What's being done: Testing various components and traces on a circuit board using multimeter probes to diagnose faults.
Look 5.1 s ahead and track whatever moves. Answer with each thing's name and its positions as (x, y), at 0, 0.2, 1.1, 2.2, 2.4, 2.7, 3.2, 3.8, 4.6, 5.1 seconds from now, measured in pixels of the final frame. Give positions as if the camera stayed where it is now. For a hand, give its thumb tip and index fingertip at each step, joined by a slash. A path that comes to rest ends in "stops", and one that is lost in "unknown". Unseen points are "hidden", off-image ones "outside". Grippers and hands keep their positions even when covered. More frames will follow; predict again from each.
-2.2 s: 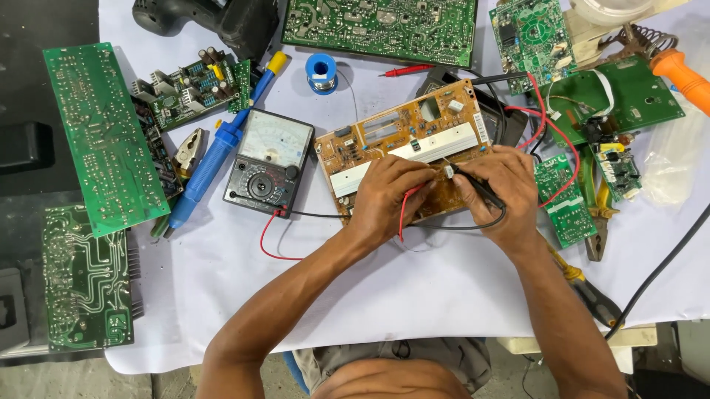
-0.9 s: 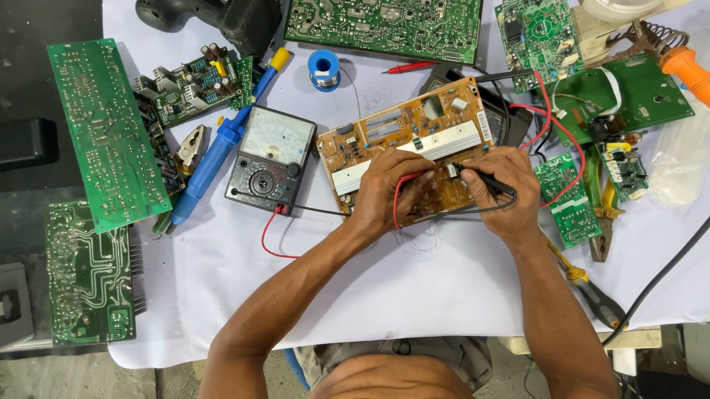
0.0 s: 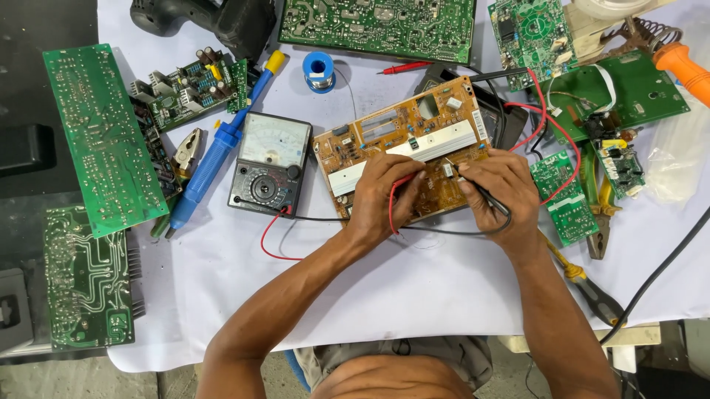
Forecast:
red multimeter probe: (407, 178) (406, 181) (396, 182) (398, 217) (408, 224) (397, 216) (390, 208) (396, 204) (403, 205) (404, 204)
black multimeter probe: (485, 194) (472, 208) (473, 215) (477, 238) (481, 237) (467, 223) (459, 221) (453, 222) (450, 215) (450, 212)
left hand: (425, 175)/(427, 166) (423, 184)/(425, 176) (411, 191)/(416, 187) (416, 214)/(419, 208) (424, 216)/(427, 213) (415, 209)/(419, 202) (409, 200)/(410, 195) (414, 194)/(414, 185) stops
right hand: (459, 180)/(461, 173) (447, 195)/(451, 190) (444, 205)/(446, 203) (444, 226)/(449, 227) (446, 222)/(451, 224) (443, 203)/(443, 200) (428, 204)/(430, 202) (428, 203)/(428, 199) (424, 195)/(429, 187) (426, 190)/(429, 182)

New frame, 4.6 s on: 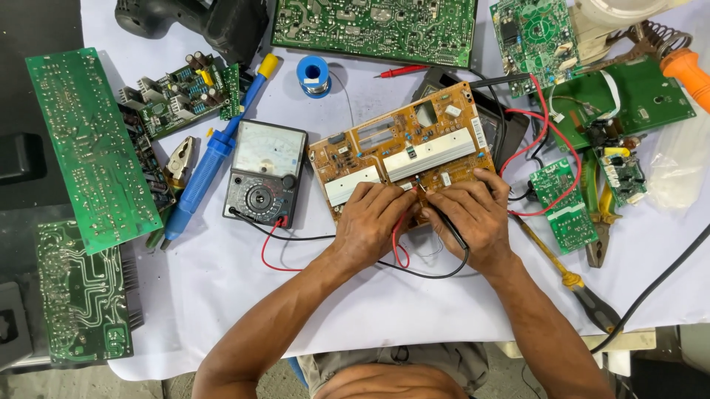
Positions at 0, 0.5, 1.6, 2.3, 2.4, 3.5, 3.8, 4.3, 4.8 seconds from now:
red multimeter probe: (402, 216) (402, 215) (402, 221) (343, 179) (340, 173) (348, 164) (340, 174) stops
black multimeter probe: (449, 226) (449, 223) (450, 220) (454, 223) (445, 213) (403, 154) (417, 171) (415, 178) (414, 178)
left hand: (415, 207)/(417, 196) (413, 209)/(416, 197) (412, 209)/(415, 201) (357, 170)/(358, 159) (358, 166)/(355, 154) (369, 160)/(368, 150) (361, 168)/(359, 161) stops
right hand: (422, 205)/(428, 197) (424, 201)/(427, 192) (423, 203)/(428, 194) (422, 201)/(423, 193) (412, 190)/(410, 183) (388, 149)/(383, 128) (389, 161)/(381, 150) (390, 170)/(392, 164) (390, 169)/(393, 164)

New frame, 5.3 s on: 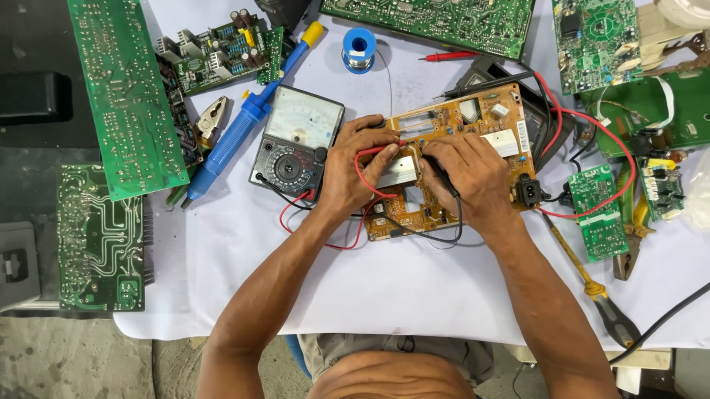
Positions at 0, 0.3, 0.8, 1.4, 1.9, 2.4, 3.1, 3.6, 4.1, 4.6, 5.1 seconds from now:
orange circuit board: (446, 161) (446, 161) (446, 161) (446, 161) (446, 161) (446, 161) (446, 161) (446, 161) (467, 167) stops
red multimeter probe: (377, 149) (368, 150) (388, 155) (389, 156) (388, 156) (395, 158) (388, 155) (366, 149) (374, 159) stops
black multimeter probe: (442, 175) (458, 173) (451, 173) (458, 171) (451, 169) (464, 168) (460, 170) (456, 174) (461, 173) (446, 185) (444, 181)
left hand: (397, 148)/(398, 141) (390, 148)/(391, 144) (410, 152)/(409, 145) (409, 155)/(409, 147) (410, 155)/(409, 146) (415, 157)/(414, 148) (408, 154)/(409, 146) (389, 149)/(394, 139) (395, 158)/(394, 156) stops
right hand: (420, 158)/(425, 152) (432, 158)/(437, 154) (430, 156)/(434, 154) (433, 156)/(438, 156) (432, 153)/(435, 151) (436, 156)/(442, 155) (433, 154)/(436, 153) (424, 163)/(429, 159) (435, 155)/(443, 151) (417, 170)/(419, 166) (415, 168)/(417, 164)

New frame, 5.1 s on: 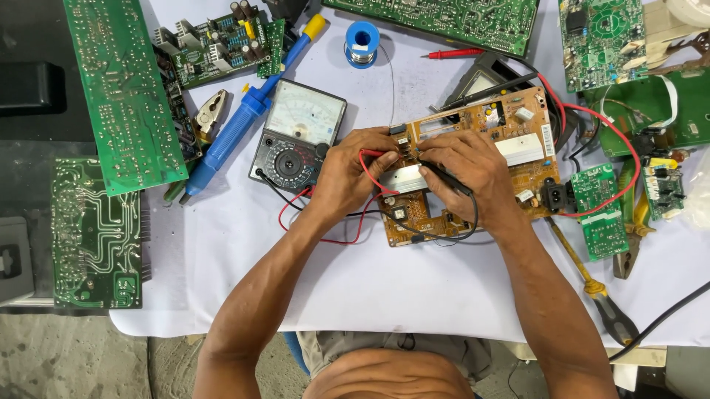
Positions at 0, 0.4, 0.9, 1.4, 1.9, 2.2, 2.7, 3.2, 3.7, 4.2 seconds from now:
red multimeter probe: (377, 153) (374, 151) (369, 148) (373, 150) (364, 144) (373, 149) stops
black multimeter probe: (448, 178) (446, 176) (453, 176) (443, 177) (449, 178) (441, 183) (432, 186) (434, 185) (429, 187) (428, 186)
left hand: (398, 154)/(397, 150) (393, 150)/(394, 146) (391, 147)/(391, 144) (392, 149)/(393, 146) (386, 144)/(387, 145) (390, 146)/(389, 144) stops
right hand: (419, 165)/(421, 161) (419, 163)/(420, 158) (420, 161)/(421, 156) (416, 161)/(417, 157) (414, 168)/(418, 162) (408, 173)/(412, 166) (404, 174)/(406, 168) stops

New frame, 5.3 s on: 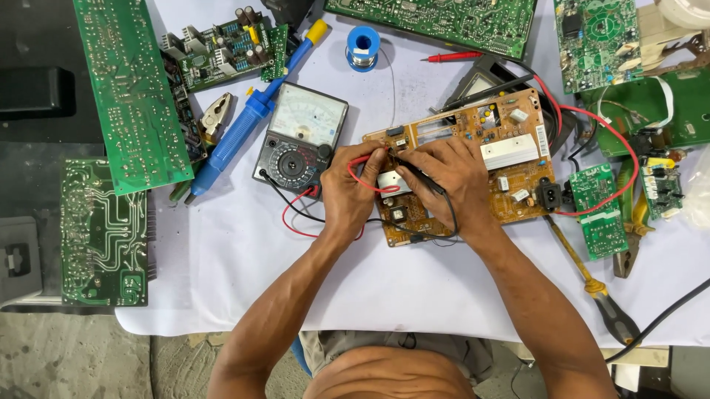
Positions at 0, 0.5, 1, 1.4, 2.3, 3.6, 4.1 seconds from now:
red multimeter probe: (365, 158) (364, 159) (357, 159) (360, 159) (358, 158) (360, 161) (377, 170)
black multimeter probe: (424, 178) (422, 181) (432, 183) (436, 184) (427, 198) (425, 189) (450, 178)
left hand: (382, 151)/(382, 146) (379, 151)/(382, 147) (373, 156)/(376, 157) (376, 158)/(380, 161) (375, 156)/(379, 157) (374, 158)/(375, 161) (397, 168)/(397, 160)
right hand: (397, 167)/(400, 159) (398, 165)/(400, 159) (402, 172)/(406, 165) (402, 175)/(406, 168) (395, 183)/(399, 178) (396, 181)/(398, 172) (416, 169)/(420, 161)

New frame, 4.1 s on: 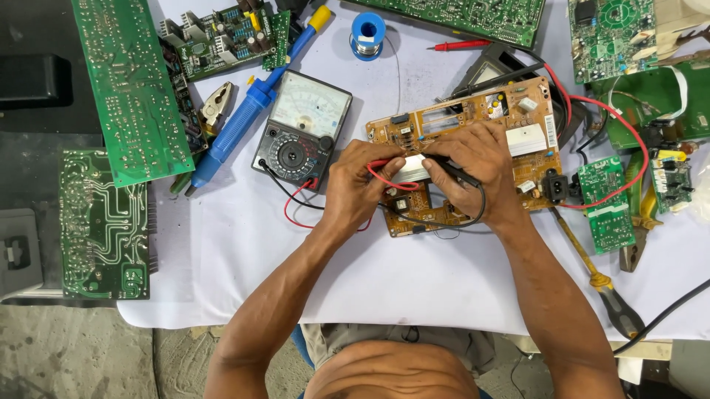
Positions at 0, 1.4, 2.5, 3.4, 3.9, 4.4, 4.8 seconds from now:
black multimeter probe: (456, 171) (455, 170) (451, 161) (440, 151) (493, 135) (570, 101) (465, 172)
black probe with red lead: (500, 80) (500, 80) (500, 80) (500, 80) (516, 72) (575, 59) (567, 60)
left hand: (402, 160)/(402, 152) (396, 150)/(398, 142) (405, 151)/(408, 140) (408, 147)/(408, 134) (399, 158)/(401, 148) (399, 156)/(401, 149) (395, 153)/(396, 148)
right hand: (422, 161)/(426, 153) (422, 155)/(425, 149) (426, 147)/(429, 138) (418, 138)/(418, 128) (467, 107)/(473, 88) (588, 54)/(610, 64) (433, 179)/(451, 151)

